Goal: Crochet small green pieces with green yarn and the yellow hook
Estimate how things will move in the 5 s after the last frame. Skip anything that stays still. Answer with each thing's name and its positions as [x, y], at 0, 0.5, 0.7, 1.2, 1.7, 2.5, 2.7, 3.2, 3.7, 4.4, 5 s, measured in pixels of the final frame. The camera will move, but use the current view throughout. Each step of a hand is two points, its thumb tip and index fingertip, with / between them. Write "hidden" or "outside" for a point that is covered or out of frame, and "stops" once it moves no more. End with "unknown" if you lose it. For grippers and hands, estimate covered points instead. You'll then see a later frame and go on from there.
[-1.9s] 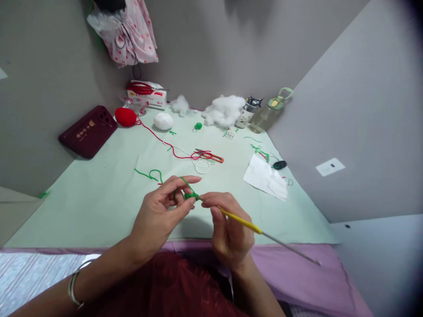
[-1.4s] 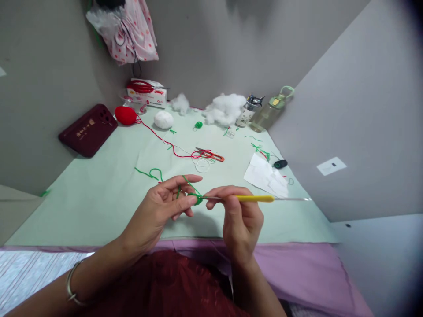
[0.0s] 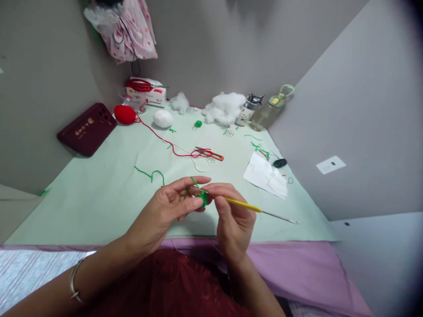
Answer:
yellow-handled crochet hook: [245, 205] [244, 194] [243, 192] [249, 196] [254, 212] [241, 201] [241, 190] [249, 205] [217, 237] [241, 213] [244, 191]
small green crochet piece: [204, 199] [201, 196] [203, 197] [197, 197] [197, 193] [203, 198] [202, 197] [197, 196] [201, 194] [198, 194] [199, 197]
left hand: [205, 196]/[208, 179] [201, 191]/[204, 175] [203, 194]/[208, 179] [198, 192]/[201, 176] [200, 190]/[203, 178] [205, 194]/[208, 180] [203, 193]/[207, 181] [198, 195]/[202, 181] [203, 192]/[202, 174] [201, 187]/[205, 178] [201, 194]/[204, 179]
right hand: [219, 196]/[209, 195] [223, 189]/[212, 191] [220, 188]/[211, 189] [226, 194]/[213, 193] [222, 199]/[211, 194] [216, 193]/[210, 192] [226, 187]/[216, 188] [222, 199]/[211, 196] [207, 205]/[196, 199] [214, 198]/[207, 191] [230, 188]/[217, 192]

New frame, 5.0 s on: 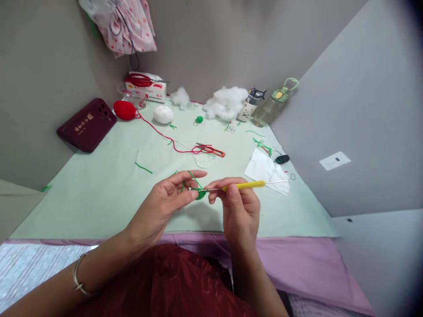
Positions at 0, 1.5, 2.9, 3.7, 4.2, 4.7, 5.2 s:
yellow-handled crochet hook: [246, 186] [252, 193] [259, 199] [248, 219] [241, 224] [258, 194] [255, 188]
left hand: [202, 189]/[205, 175] [206, 190]/[207, 168] [204, 185]/[202, 183] [209, 190]/[206, 181] [207, 188]/[210, 174] stops
right hand: [231, 184]/[218, 187] [228, 189]/[218, 188] [231, 189]/[221, 187] [220, 200]/[214, 193] [218, 198]/[212, 192] [233, 188]/[223, 188] [237, 184]/[229, 185]

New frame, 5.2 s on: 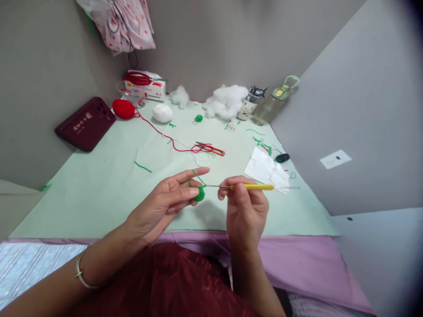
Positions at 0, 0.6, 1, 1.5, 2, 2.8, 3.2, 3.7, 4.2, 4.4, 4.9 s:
yellow-handled crochet hook: [254, 187] [246, 181] [257, 196] [240, 234] [253, 194] [250, 190] [255, 193] [255, 214] [228, 236] [254, 192] [259, 195]
small green crochet piece: [200, 194] [204, 192] [200, 192] [202, 192] [205, 193] [204, 192] [198, 190] [196, 190] [200, 192] [202, 193] [195, 186]
right hand: [236, 183]/[228, 183] [234, 179]/[224, 184] [230, 191]/[219, 189] [215, 203]/[206, 198] [230, 188]/[219, 188] [225, 185]/[216, 184] [230, 190]/[219, 189] [221, 202]/[211, 196] [212, 203]/[202, 197] [232, 187]/[220, 188] [230, 188]/[222, 185]

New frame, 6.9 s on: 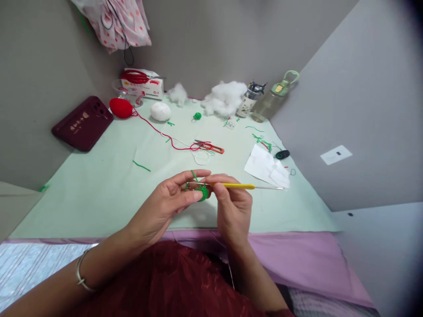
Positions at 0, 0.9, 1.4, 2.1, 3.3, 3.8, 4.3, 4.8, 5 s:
yellow-handled crochet hook: [238, 186] [240, 217] [245, 193] [190, 188] hidden [180, 192] stops
small green crochet piece: [204, 192] [199, 192] [197, 187] [176, 164] hidden [170, 172] stops
green yarn ball: hidden hidden hidden outside outside [153, 58] [172, 92] [177, 95] [175, 93]
left hand: [206, 190]/[209, 173] [202, 191]/[206, 175] [202, 186]/[202, 177] [180, 162]/[184, 158] [148, 126]/[156, 120] [139, 66]/[133, 70] [164, 97]/[158, 101] [166, 94]/[164, 99] [166, 90]/[163, 99]
right hand: [216, 183]/[208, 183] [212, 199]/[203, 192] [219, 187]/[210, 185] [200, 143]/[191, 143] outside [163, 86]/[157, 45] [168, 101]/[175, 83] [172, 98]/[180, 88] [174, 94]/[177, 88]

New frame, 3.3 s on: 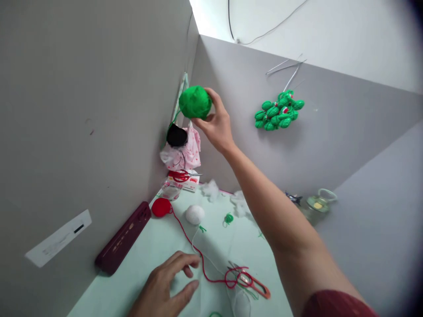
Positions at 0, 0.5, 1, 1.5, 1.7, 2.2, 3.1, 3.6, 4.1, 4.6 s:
green yarn ball: [195, 103] [215, 216] [219, 226] [222, 226] [221, 224] [208, 206] stops
loose coil of green yarn: hidden hidden hidden hidden hidden [219, 222] [208, 245] stops
left hand: [193, 281]/[200, 265] [205, 231]/[196, 225] [212, 233]/[203, 231] [214, 229]/[209, 228] [215, 227]/[209, 228] [227, 231]/[222, 231] [196, 248]/[199, 253] [221, 306]/[225, 286] outside outside
right hand: [197, 118]/[203, 91] [215, 228]/[219, 201] [214, 236]/[221, 211] [219, 233]/[224, 213] [222, 231]/[221, 213] [219, 211]/[225, 196] [214, 316]/outside outside outside outside

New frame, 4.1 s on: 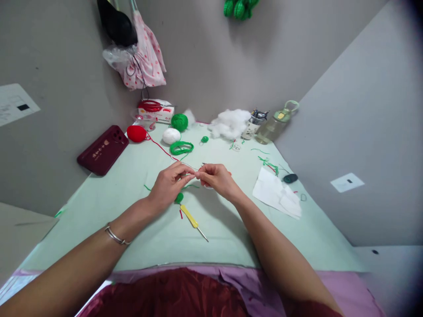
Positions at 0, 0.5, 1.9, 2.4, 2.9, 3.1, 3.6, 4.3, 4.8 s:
left hand: [195, 175]/[196, 176] [195, 177]/[194, 176] [195, 181]/[191, 183] [194, 175]/[188, 175] [193, 174]/[189, 173] [191, 172]/[188, 169] [190, 172]/[188, 171] [192, 174]/[189, 170] [187, 171]/[184, 168]
right hand: [193, 173]/[199, 180] [197, 168]/[201, 179] [196, 174]/[197, 178] [187, 181]/[190, 180] [189, 175]/[192, 179] [189, 175]/[191, 177] [188, 176]/[190, 180] [196, 167]/[195, 176] [227, 167]/[223, 170]

